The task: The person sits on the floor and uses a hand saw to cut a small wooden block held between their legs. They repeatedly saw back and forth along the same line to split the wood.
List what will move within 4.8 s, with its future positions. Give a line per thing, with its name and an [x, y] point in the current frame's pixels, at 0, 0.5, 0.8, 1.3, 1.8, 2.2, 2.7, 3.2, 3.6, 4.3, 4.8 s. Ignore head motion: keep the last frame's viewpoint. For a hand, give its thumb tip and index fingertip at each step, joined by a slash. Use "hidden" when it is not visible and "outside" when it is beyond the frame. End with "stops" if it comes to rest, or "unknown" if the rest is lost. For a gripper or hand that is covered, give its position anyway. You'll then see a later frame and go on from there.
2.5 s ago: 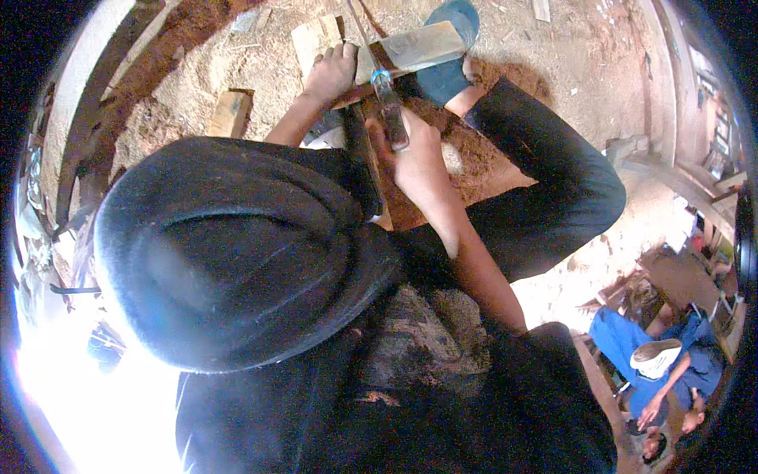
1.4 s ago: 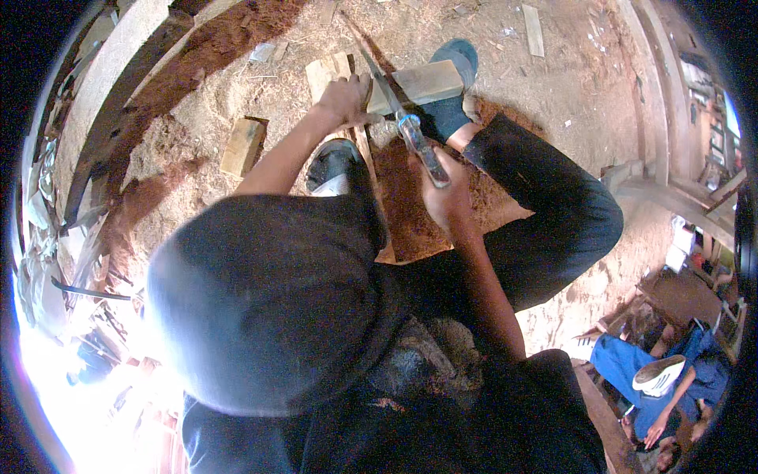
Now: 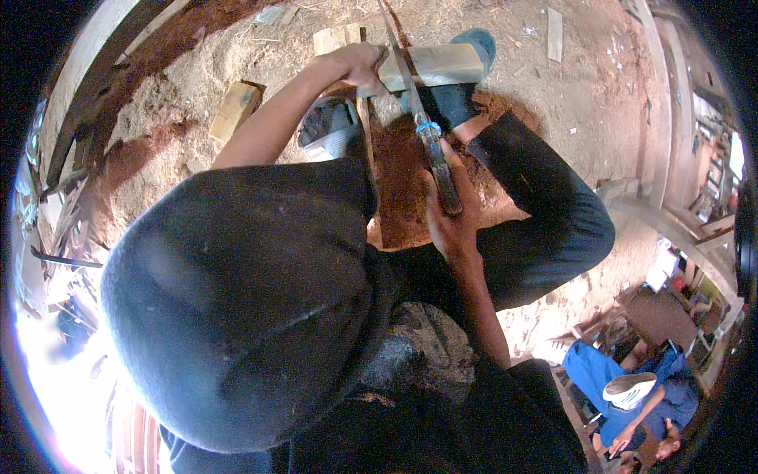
hand saw with blue band on handle: [420, 116] [429, 129] [426, 128] [426, 169] [421, 132] [418, 121] [415, 111] [424, 177] [432, 173] [425, 164] [423, 138]
left hand: [381, 95]/[377, 60] [388, 93]/[388, 50] [388, 95]/[384, 49] [398, 99]/[378, 58] [397, 99]/[373, 60] [398, 97]/[376, 60] [397, 96]/[373, 60] [389, 99]/[360, 58] [391, 96]/[363, 58] [394, 97]/[368, 59] [394, 92]/[369, 53]
right hand: [426, 177]/[441, 146] [428, 192]/[449, 159] [423, 191]/[444, 159] [425, 222]/[442, 183] [417, 199]/[435, 161] [425, 186]/[438, 150] [425, 183]/[434, 144] [431, 235]/[441, 188] [434, 222]/[448, 182] [430, 208]/[436, 175] [423, 183]/[430, 149]

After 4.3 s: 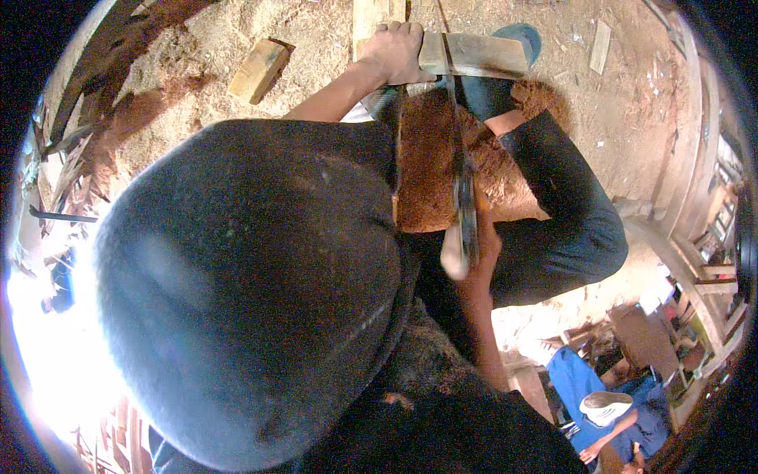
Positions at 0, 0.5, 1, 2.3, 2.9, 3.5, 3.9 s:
hand saw with blue band on handle: [458, 154] [463, 128] [447, 72] [459, 155] [449, 73] [463, 155] [463, 145]
long rectangular wooden block: [462, 55] [462, 54] [462, 50] [457, 55] [439, 51] [460, 56] [457, 53]
left hand: [432, 76]/[411, 33] [433, 72]/[413, 28] [426, 72]/[404, 30] [428, 74]/[408, 29] [400, 34]/[402, 26] [424, 67]/[406, 37] [426, 75]/[403, 31]
right hand: [456, 199]/[467, 167] [455, 174]/[468, 141] [444, 156]/[459, 112] [448, 189]/[470, 154] [455, 148]/[464, 114] [451, 200]/[472, 163] [458, 201]/[473, 166]

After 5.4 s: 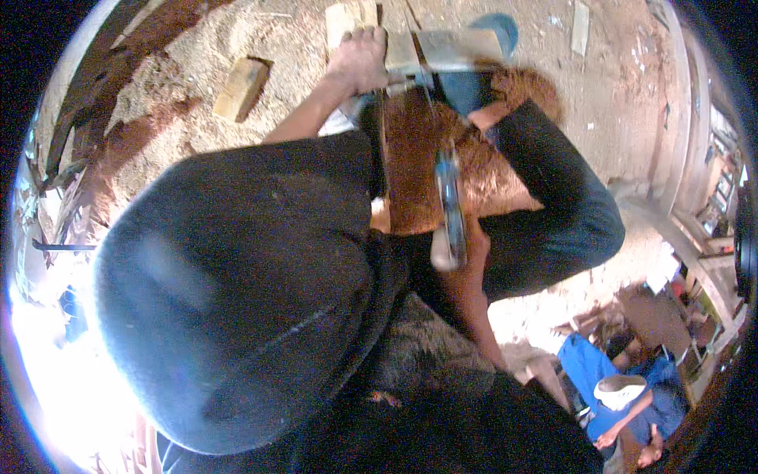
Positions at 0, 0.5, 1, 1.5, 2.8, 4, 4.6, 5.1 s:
hand saw with blue band on handle: [441, 148] [424, 85] [427, 96] [441, 164] [433, 71] [437, 139] [429, 84] [448, 114]
right hand: [435, 204]/[452, 165] [430, 156]/[441, 116] [436, 167]/[444, 126] [445, 218]/[456, 177] [442, 149]/[448, 114] [444, 198]/[454, 160] [432, 162]/[439, 121] [452, 179]/[456, 148]

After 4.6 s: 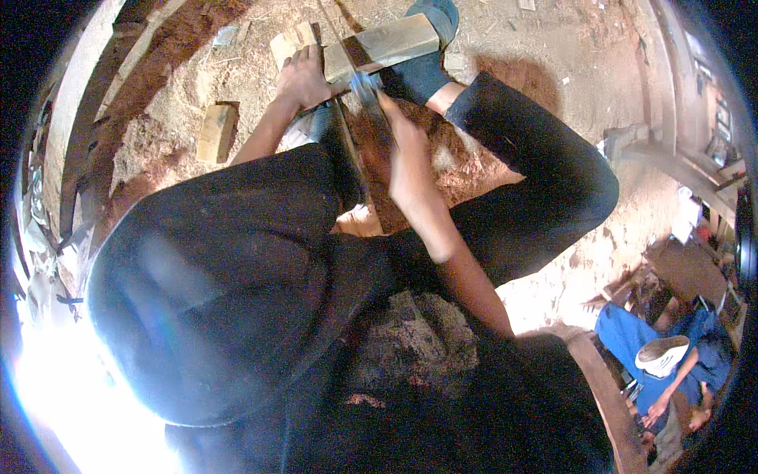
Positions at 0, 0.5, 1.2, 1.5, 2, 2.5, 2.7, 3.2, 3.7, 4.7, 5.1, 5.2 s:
hand saw with blue band on handle: [360, 81] [389, 102] [360, 75] [353, 69] [371, 96] [403, 174] [388, 115] [376, 126] [379, 131] [357, 80] [348, 78] [377, 128]
right hand: [386, 153]/[381, 111] [411, 164]/[407, 133] [389, 163]/[392, 126] [384, 130]/[379, 99] [405, 159]/[402, 118] [430, 235]/[431, 196] [404, 180]/[408, 146] [396, 169]/[395, 135] [382, 165]/[390, 132] [375, 127]/[374, 93] [367, 124]/[367, 94] [386, 159]/[388, 124]

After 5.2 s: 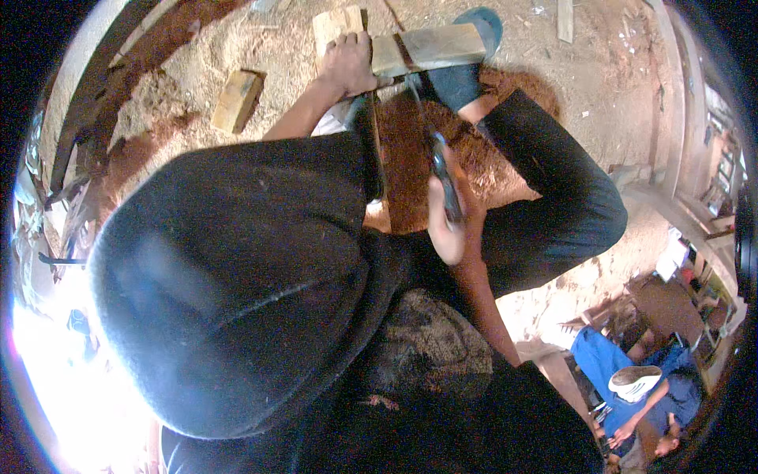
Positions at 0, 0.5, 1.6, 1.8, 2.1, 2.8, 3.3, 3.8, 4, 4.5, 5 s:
hand saw with blue band on handle: [431, 133] [425, 125] [436, 151] [412, 73] [410, 67] [417, 92] [413, 58] [439, 126] [417, 60] [417, 86] [454, 43]
right hand: [433, 165]/[442, 132] [432, 152]/[440, 125] [426, 187]/[442, 150] [424, 126]/[431, 96] [417, 121]/[424, 93] [427, 133]/[437, 100] [427, 111]/[429, 85] [438, 164]/[448, 132] [424, 119]/[434, 85] [419, 136]/[430, 107] [469, 74]/[472, 58]

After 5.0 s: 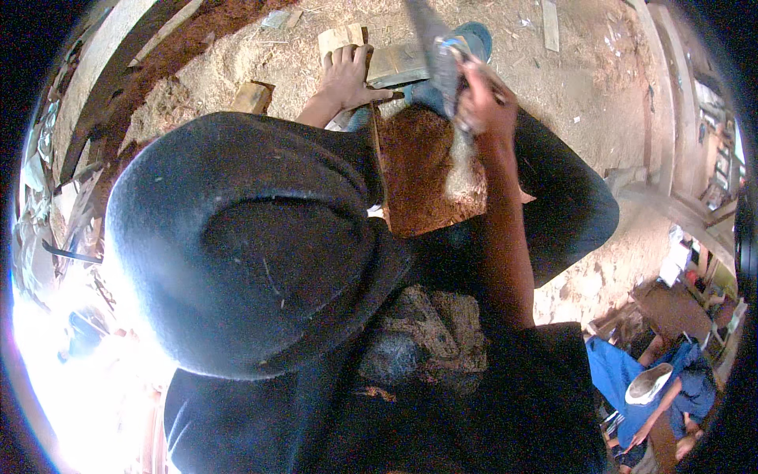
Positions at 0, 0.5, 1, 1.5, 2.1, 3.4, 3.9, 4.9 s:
hand saw with blue band on handle: [443, 53] [522, 93] [454, 110] [441, 160] [431, 147] [428, 118] [412, 97] [403, 73]
left hand: [388, 93]/[365, 47] [281, 118]/[306, 77] [518, 300]/[513, 256] [398, 69]/[382, 54] [385, 89]/[365, 52] [390, 87]/[366, 50] stops
right hand: [458, 80]/[460, 66] [529, 131]/[532, 116] [476, 157]/[482, 134] [461, 216]/[468, 188] [458, 225]/[466, 198] [441, 185]/[451, 162] [424, 137]/[428, 120] [408, 102]/[411, 88]

